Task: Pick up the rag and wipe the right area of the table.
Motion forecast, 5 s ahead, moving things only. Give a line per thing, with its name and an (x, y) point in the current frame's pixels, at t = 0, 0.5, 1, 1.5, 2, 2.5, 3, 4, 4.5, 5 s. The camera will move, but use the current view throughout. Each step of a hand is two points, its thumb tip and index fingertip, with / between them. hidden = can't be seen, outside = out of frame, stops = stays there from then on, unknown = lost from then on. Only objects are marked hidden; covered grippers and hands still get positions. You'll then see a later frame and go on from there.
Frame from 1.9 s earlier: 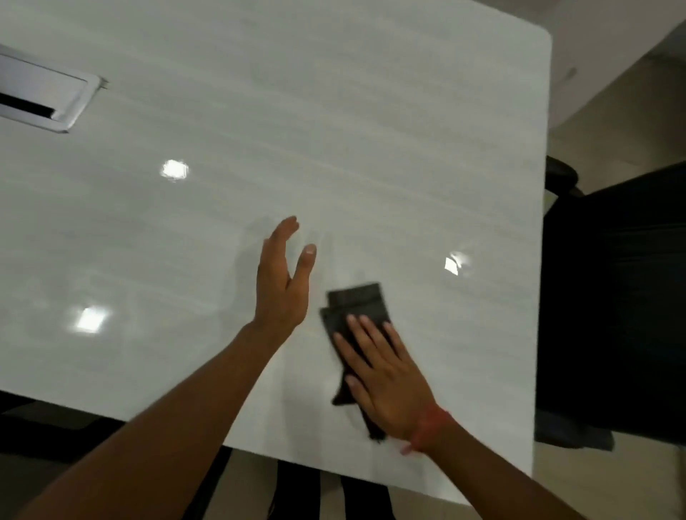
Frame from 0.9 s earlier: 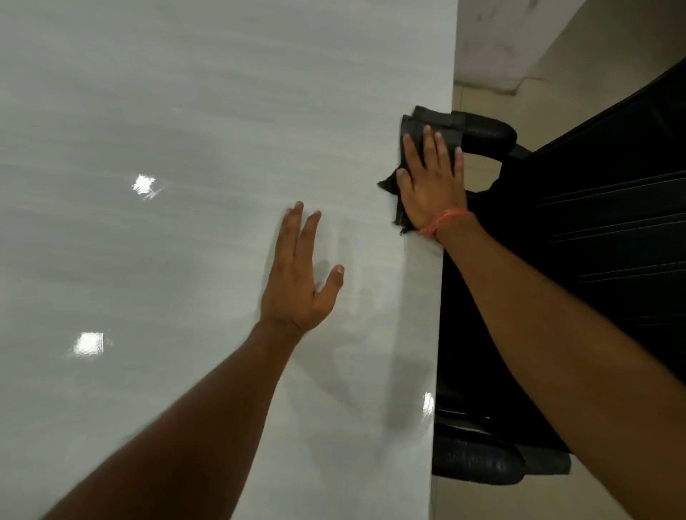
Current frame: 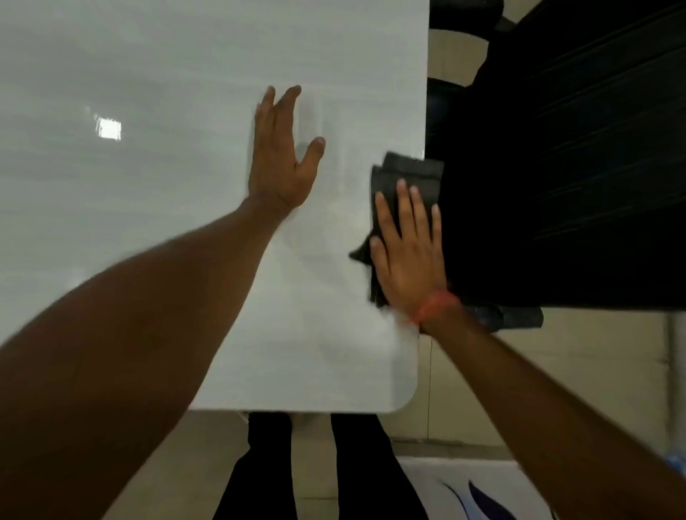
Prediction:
dark grey folded rag: (403, 225) (219, 348) (292, 352) (16, 223) (39, 169) outside outside (134, 217) (241, 267) (254, 237)
left hand: (319, 139)/(295, 99) (57, 284)/(45, 237) outside outside outside outside outside outside (57, 181)/(62, 156) (174, 134)/(166, 109)
right hand: (378, 238)/(387, 197) (190, 371)/(197, 323) (263, 372)/(285, 330) outside (4, 193)/(14, 152) outside outside (100, 231)/(127, 193) (231, 287)/(219, 245) (247, 261)/(230, 220)

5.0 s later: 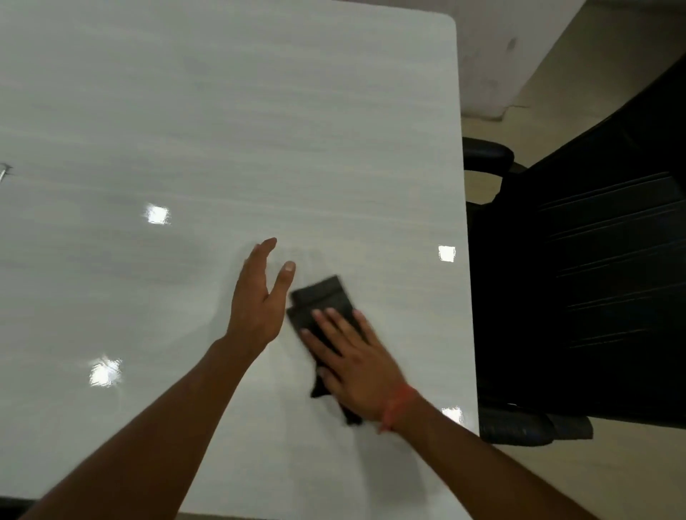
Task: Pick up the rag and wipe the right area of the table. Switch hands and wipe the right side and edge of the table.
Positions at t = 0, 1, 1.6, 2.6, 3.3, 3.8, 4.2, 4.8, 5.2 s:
dark grey folded rag: (329, 341) (180, 297) (183, 213) (144, 290) (216, 226) (371, 319) (437, 228) (444, 360) (320, 448)
left hand: (287, 262)/(276, 240) (214, 283)/(188, 258) (211, 209)/(187, 183) (174, 287)/(163, 257) (242, 218)/(226, 195) (397, 333)/(404, 294) (463, 234)/(455, 203) (484, 372)/(473, 328) (356, 463)/(354, 411)
right hand: (322, 362)/(310, 325) (280, 243)/(291, 224) (289, 243)/(294, 219) (392, 269)/(401, 245) (412, 265)/(420, 241) (474, 258)/(487, 239) (545, 207)/(547, 189) (538, 298)/(534, 272) (456, 347)/(459, 320)

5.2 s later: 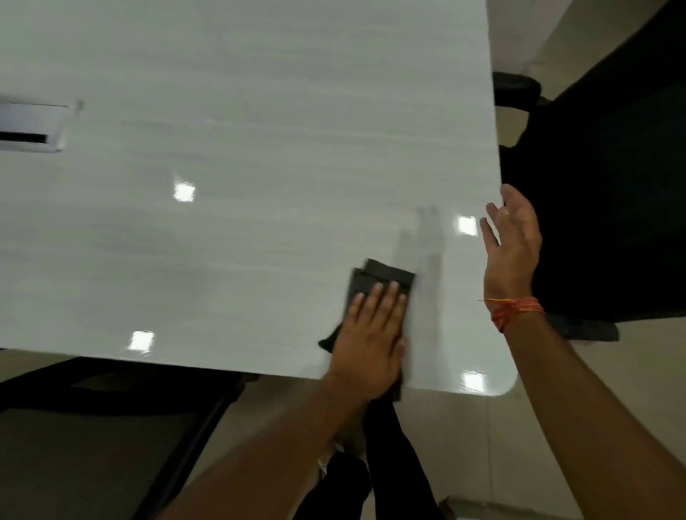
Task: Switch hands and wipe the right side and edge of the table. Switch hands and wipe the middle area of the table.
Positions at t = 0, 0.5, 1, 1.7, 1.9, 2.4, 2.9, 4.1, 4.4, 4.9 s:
dark grey folded rag: (371, 325) (204, 201) (179, 188) (186, 155) (287, 138) (213, 133) (212, 204) (361, 206) (361, 244) (243, 305)
left hand: (403, 335)/(400, 295) (230, 188)/(209, 172) (205, 177)/(183, 164) (211, 141)/(191, 129) (309, 134)/(294, 110) (235, 120)/(218, 108) (238, 198)/(229, 178) (387, 208)/(379, 173) (343, 210)/(338, 194) (123, 296)/(121, 276)
right hand: (498, 211)/(501, 189) (399, 193)/(396, 177) (399, 168)/(400, 153) (398, 166)/(400, 151) (397, 168)/(400, 153) (397, 169)/(400, 153) (397, 168)/(399, 153) (412, 171)/(406, 153) (369, 211)/(370, 195) (219, 315)/(226, 281)

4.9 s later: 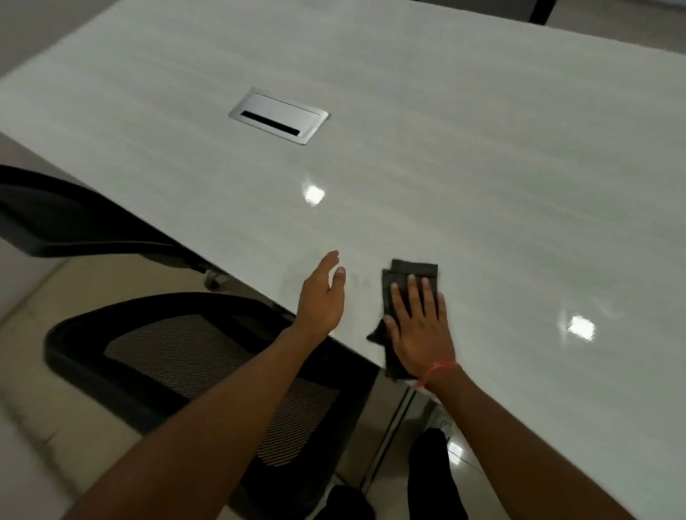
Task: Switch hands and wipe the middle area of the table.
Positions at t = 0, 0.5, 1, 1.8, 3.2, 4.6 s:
dark grey folded rag: (408, 316) (301, 279) (299, 282) (224, 206) (301, 125) (244, 101)
left hand: (340, 270)/(337, 254) (227, 243)/(230, 232) (166, 198)/(173, 186) (115, 133)/(127, 122) (204, 116)/(217, 93) (203, 112)/(206, 88)
right hand: (390, 315)/(398, 289) (284, 282)/(292, 256) (285, 290)/(294, 266) (209, 199)/(237, 189) (287, 109)/(319, 115) (233, 93)/(251, 82)

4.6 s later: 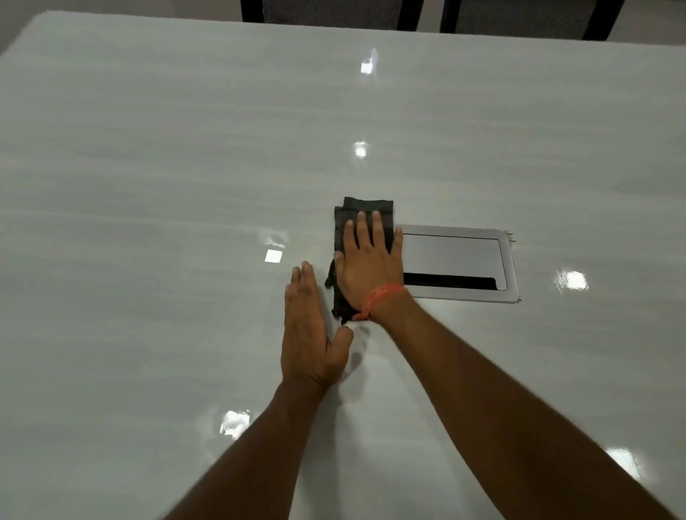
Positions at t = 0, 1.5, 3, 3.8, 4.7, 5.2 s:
dark grey folded rag: (362, 255) (529, 303) (401, 302) (499, 288) (504, 321) (336, 276)
left hand: (344, 320)/(310, 267) (344, 325)/(316, 269) (420, 300)/(411, 264) (532, 284)/(523, 249) (532, 332)/(527, 289) (358, 269)/(339, 239)
right hand: (341, 250)/(354, 218) (506, 296)/(521, 270) (586, 298)/(593, 279) (597, 296)/(600, 275) (600, 300)/(601, 280) (587, 300)/(587, 278)

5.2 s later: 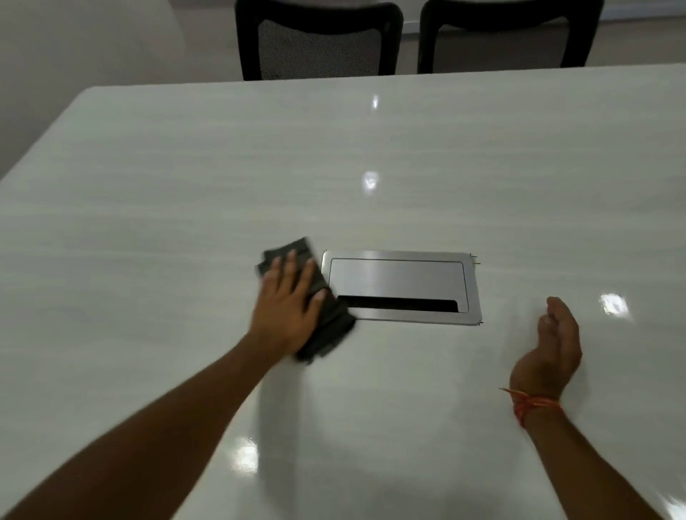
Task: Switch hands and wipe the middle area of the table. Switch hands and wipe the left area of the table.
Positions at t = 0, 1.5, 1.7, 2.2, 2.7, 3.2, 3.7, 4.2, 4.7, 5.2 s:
dark grey folded rag: (304, 300) (370, 453) (291, 397) (284, 422) outside (57, 293) (53, 358) outside outside outside
left hand: (322, 293)/(309, 265) (261, 396)/(260, 359) (192, 386)/(192, 354) (50, 370)/(72, 342) outside/(11, 293) outside outside outside outside outside
right hand: (545, 320)/(548, 297) (351, 430)/(360, 389) (265, 383)/(289, 345) (254, 403)/(293, 363) outside (22, 285)/(66, 258) (27, 341)/(86, 313) outside outside outside

